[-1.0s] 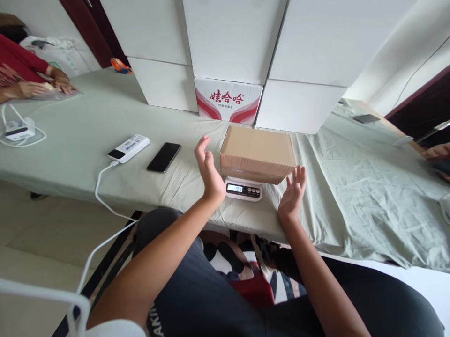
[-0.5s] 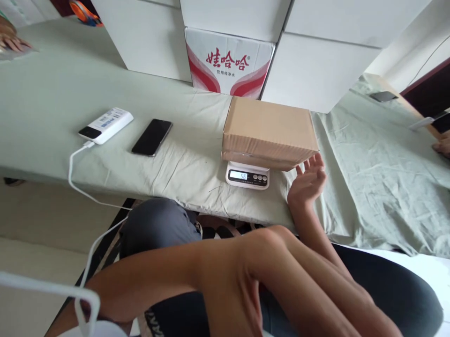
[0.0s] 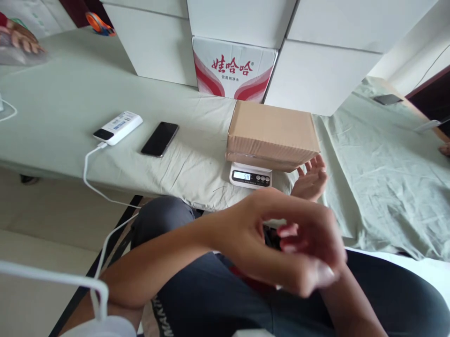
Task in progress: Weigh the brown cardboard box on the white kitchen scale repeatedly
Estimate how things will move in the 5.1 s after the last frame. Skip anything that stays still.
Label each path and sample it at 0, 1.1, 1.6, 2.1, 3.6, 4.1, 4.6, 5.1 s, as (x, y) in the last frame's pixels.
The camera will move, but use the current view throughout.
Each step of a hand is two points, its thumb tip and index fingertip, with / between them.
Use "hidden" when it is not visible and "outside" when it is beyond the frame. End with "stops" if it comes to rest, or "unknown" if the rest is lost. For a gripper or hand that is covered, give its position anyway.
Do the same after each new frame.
brown cardboard box: (272, 136) (272, 136) (272, 136) (274, 133) (260, 114) (259, 115) (268, 120) (269, 139)
left hand: (316, 277)/(304, 277) (240, 139)/(216, 152) (206, 121)/(210, 126) unknown
right hand: (324, 169)/(316, 156) (316, 166)/(306, 163) (317, 166)/(306, 160) (312, 160)/(298, 151) unknown

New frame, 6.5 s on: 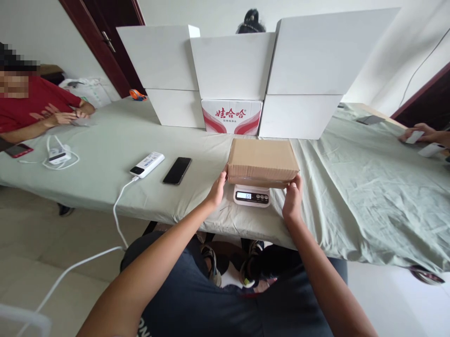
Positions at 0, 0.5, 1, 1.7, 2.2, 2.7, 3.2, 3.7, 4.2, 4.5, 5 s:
left hand: (223, 169)/(234, 163) (222, 169)/(230, 163) (217, 167)/(223, 159) (211, 162)/(218, 155) (211, 162)/(214, 169) (213, 156)/(211, 169) (217, 156)/(216, 166) (222, 157)/(219, 165) (213, 163)/(212, 161) (211, 165)/(212, 164) (206, 168)/(208, 166)
right hand: (290, 183)/(287, 171) (291, 183)/(289, 170) (300, 181)/(297, 172) (306, 180)/(299, 172) (307, 180)/(298, 172) (306, 179)/(296, 173) (303, 178)/(294, 173) (292, 178)/(287, 175) (299, 177)/(289, 172) stops

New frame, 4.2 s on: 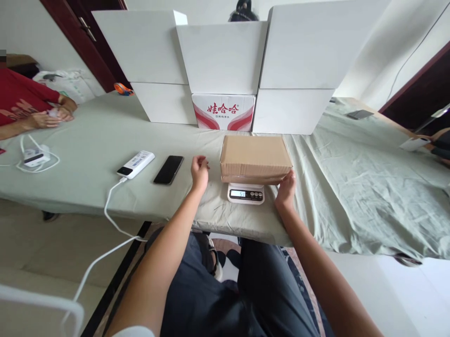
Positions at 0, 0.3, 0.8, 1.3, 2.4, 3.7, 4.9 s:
left hand: (205, 160)/(204, 158) (204, 163)/(205, 161) (199, 165)/(201, 164) (198, 166)/(200, 164) (197, 165)/(200, 163) (198, 165)/(200, 164) (203, 168)/(207, 158)

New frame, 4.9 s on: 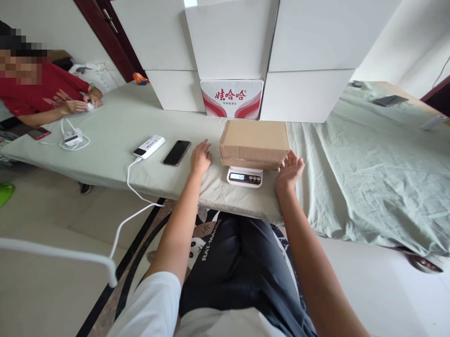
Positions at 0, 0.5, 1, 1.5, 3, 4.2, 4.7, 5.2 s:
brown cardboard box: (255, 144) (255, 144) (255, 144) (255, 144) (255, 144) (255, 144) (254, 143) (252, 117)
left hand: (208, 154)/(213, 144) (209, 156)/(212, 140) (210, 155)/(212, 143) (210, 155)/(210, 149) (208, 153)/(211, 148) (209, 152)/(211, 147) (209, 153)/(218, 144) (218, 126)/(224, 120)

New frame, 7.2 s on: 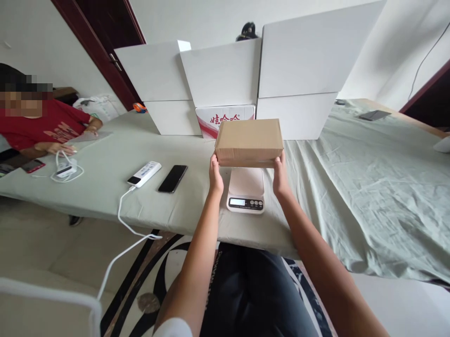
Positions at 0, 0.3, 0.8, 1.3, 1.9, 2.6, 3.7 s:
brown cardboard box: (249, 143) (253, 164) (251, 166) stops
left hand: (212, 157)/(218, 149) (210, 182)/(217, 171) (209, 177)/(217, 169) (204, 177)/(209, 165) (197, 178)/(206, 165) (198, 177)/(203, 165) (198, 175)/(202, 164)

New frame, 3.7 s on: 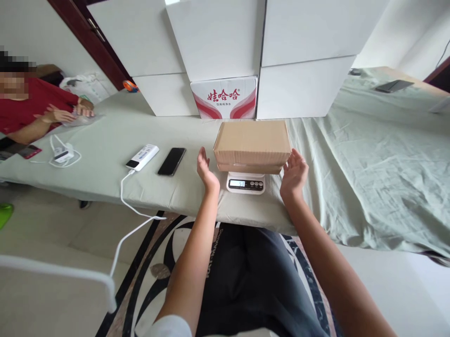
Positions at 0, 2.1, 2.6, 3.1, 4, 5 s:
brown cardboard box: (252, 147) (251, 128) (251, 129) (251, 129) (251, 129) (253, 134)
left hand: (197, 157)/(201, 146) (219, 130)/(227, 133) (212, 132)/(219, 128) (212, 130)/(219, 128) (211, 131)/(219, 128) (207, 149)/(220, 150)

